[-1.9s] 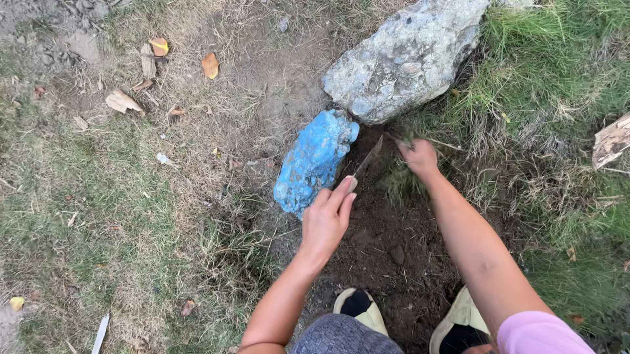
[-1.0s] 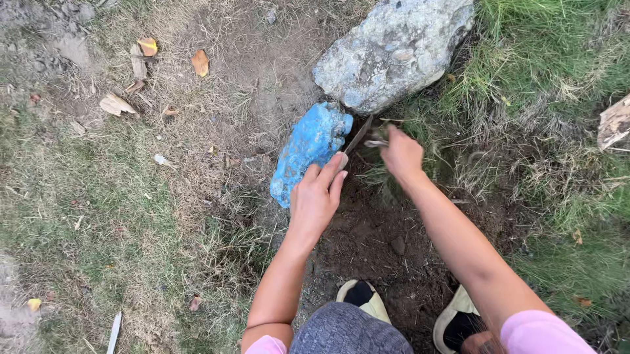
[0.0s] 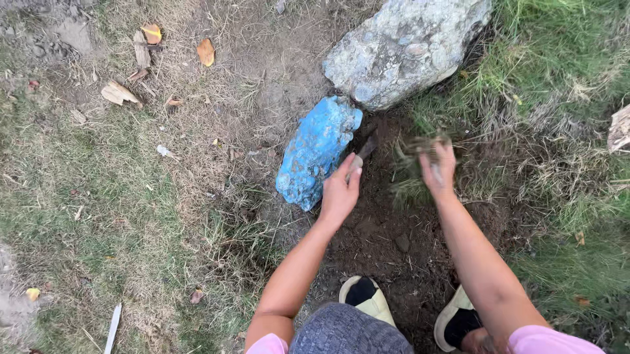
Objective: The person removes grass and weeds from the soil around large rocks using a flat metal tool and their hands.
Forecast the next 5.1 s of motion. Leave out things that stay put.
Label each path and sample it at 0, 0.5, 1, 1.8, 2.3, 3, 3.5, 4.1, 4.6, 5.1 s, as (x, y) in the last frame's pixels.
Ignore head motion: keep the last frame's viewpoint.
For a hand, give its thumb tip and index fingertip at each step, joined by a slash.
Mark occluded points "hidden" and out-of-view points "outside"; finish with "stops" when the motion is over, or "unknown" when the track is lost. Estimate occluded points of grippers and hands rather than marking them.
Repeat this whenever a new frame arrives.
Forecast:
flat metal blade with wooden handle: (362, 154) (344, 144) (344, 142) (345, 138) (346, 138) (375, 122) (387, 130) (394, 131) (388, 133) (382, 135)
tuft of green grass: (421, 155) (390, 145) (415, 139) hidden hidden hidden hidden hidden hidden hidden
left hand: (357, 166)/(351, 150) (339, 153)/(332, 137) (340, 151)/(333, 136) (340, 152)/(332, 136) (340, 155)/(332, 140) (369, 141)/(367, 123) (389, 148)/(386, 128) (386, 161)/(393, 135) (400, 123)/(395, 114) (368, 149)/(365, 145)
right hand: (431, 140)/(439, 130) (385, 134)/(379, 126) (414, 124)/(411, 132) (394, 118)/(417, 93) (394, 109)/(416, 110) (415, 110)/(419, 108) (418, 125)/(421, 117) (406, 106)/(419, 103) (407, 108)/(418, 107) (413, 102)/(422, 105)

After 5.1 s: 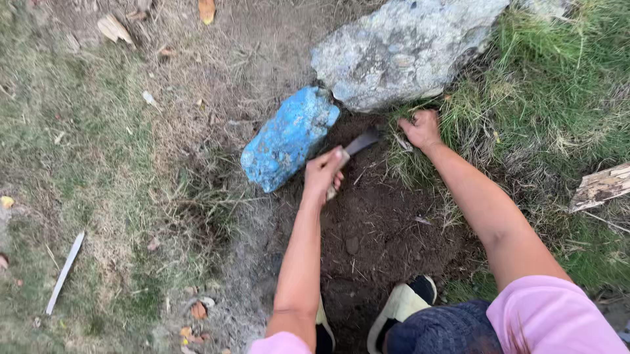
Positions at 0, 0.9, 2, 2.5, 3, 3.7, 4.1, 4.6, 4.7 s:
flat metal blade with wooden handle: (354, 148) (348, 152) hidden (344, 150) (343, 152) (342, 154) (368, 143) (368, 139) (371, 144)
left hand: (337, 159)/(337, 154) (338, 161)/(339, 151) (363, 145)/(356, 142) (341, 164)/(335, 150) (353, 143)/(344, 143) (336, 170)/(329, 154) (360, 147)/(358, 138) (361, 144)/(360, 137) (358, 150)/(355, 143)
right hand: (399, 124)/(408, 129) (392, 136)/(404, 139) (382, 136)/(384, 124) (407, 138)/(408, 139) (425, 179)/(419, 164) (420, 129)/(429, 133) (427, 125)/(440, 138) (434, 127)/(446, 115) (440, 128)/(453, 115)

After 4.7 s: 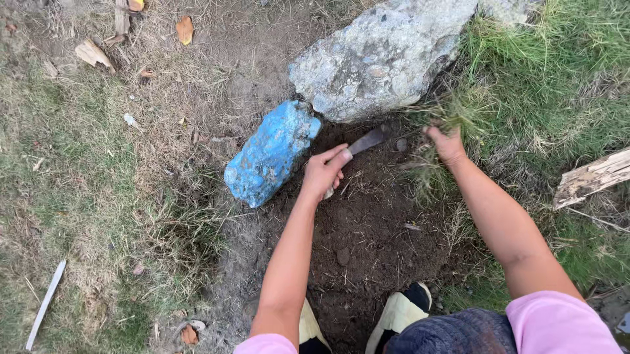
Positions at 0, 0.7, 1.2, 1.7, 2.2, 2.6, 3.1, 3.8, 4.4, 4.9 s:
flat metal blade with wooden handle: (358, 147) (364, 145) (365, 141) (366, 143) (366, 145) (364, 142) (361, 143) (348, 152) (363, 157) (361, 161)
left hand: (346, 154)/(343, 146) (351, 157)/(348, 151) (366, 163)/(357, 148) (364, 164)/(357, 149) (368, 162)/(358, 151) (365, 158)/(355, 147) (363, 159)/(354, 148) (347, 166)/(339, 148) (352, 157)/(353, 150) (350, 177)/(344, 163)
right hand: (426, 126)/(439, 112) (412, 128)/(421, 108) (405, 135)/(392, 126) (415, 159)/(408, 145) (390, 133)/(401, 116) (389, 139)/(384, 120) (379, 122)/(392, 111) (428, 163)/(433, 147) (409, 157)/(423, 131) (413, 159)/(414, 155)

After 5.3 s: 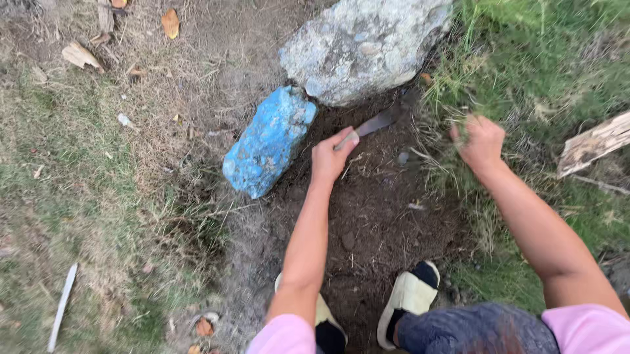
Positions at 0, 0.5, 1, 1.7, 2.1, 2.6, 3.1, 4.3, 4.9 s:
flat metal blade with wooden handle: (366, 129) (354, 134) (366, 146) (380, 133) (384, 140) (387, 143) (398, 122) (388, 127) (431, 104)
left hand: (350, 138)/(344, 126) (335, 160)/(327, 144) (344, 167)/(338, 148) (370, 149)/(364, 129) (372, 153)/(365, 137) (373, 156)/(366, 142) (395, 142)/(392, 126) (379, 144)/(367, 129) (415, 151)/(407, 133)
right hand: (455, 123)/(462, 122) (422, 109)/(429, 94) (434, 107)/(437, 98) (447, 110)/(456, 105) (462, 121)/(467, 116) (439, 119)/(413, 97) (419, 111)/(418, 90) (480, 102)/(480, 102) (472, 103)/(466, 106)

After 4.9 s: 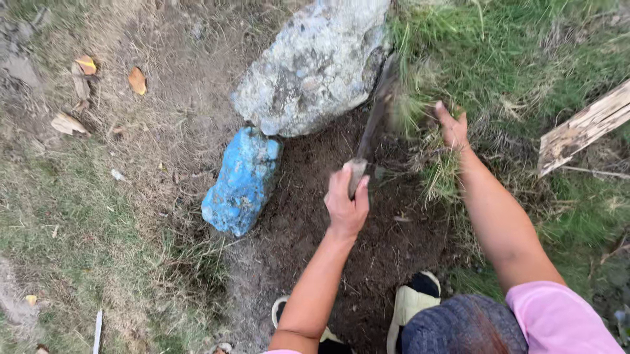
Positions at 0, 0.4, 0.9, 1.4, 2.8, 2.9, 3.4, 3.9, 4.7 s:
flat metal blade with wooden handle: (371, 133) (370, 133) (389, 127) hidden (372, 97) (378, 98) (365, 90) (365, 80) (367, 74)
left hand: (366, 180)/(352, 166) (369, 174)/(361, 165) (383, 152)/(379, 135) (412, 125)/(412, 109) (363, 113)/(374, 91) (369, 112)/(379, 89) (345, 97)/(354, 80) (345, 89)/(353, 72) (344, 85)/(357, 64)
right hand: (437, 104)/(434, 107) (439, 94)/(440, 91) (437, 100)/(437, 98) (445, 96)/(447, 92) (505, 133)/(509, 137) (508, 133)/(550, 139) (450, 112)/(462, 97) (410, 32)/(438, 3) (445, 56)/(436, 57)

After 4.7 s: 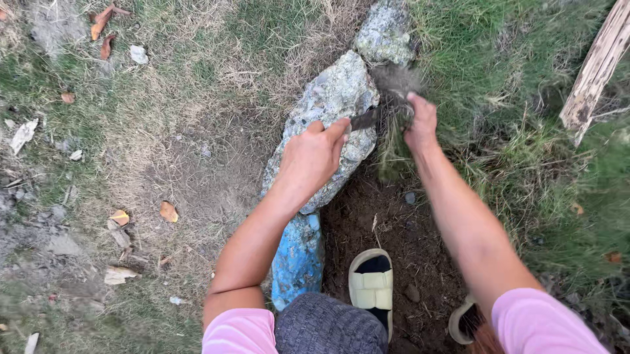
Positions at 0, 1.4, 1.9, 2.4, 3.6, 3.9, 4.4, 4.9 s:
flat metal blade with wooden handle: (358, 122) (393, 153) (361, 130) (366, 119) (374, 122) (376, 123) (385, 128) (359, 113)
clump of dry grass with roots: hidden hidden (385, 95) (394, 94) (420, 109) (435, 109) (429, 126) (385, 120)
left hand: (345, 135)/(348, 118) (379, 168)/(383, 152) (345, 155)/(350, 137) (350, 147)/(354, 126) (373, 118)/(369, 118) (356, 136)/(357, 124) (372, 150)/(381, 130) (358, 143)/(357, 121)
right hand: (409, 93)/(403, 96) (500, 149)/(494, 146) (380, 111)/(392, 86) (392, 102)/(399, 102) (410, 122)/(411, 111) (420, 120)/(421, 113) (423, 138)/(423, 127) (379, 127)/(390, 107)

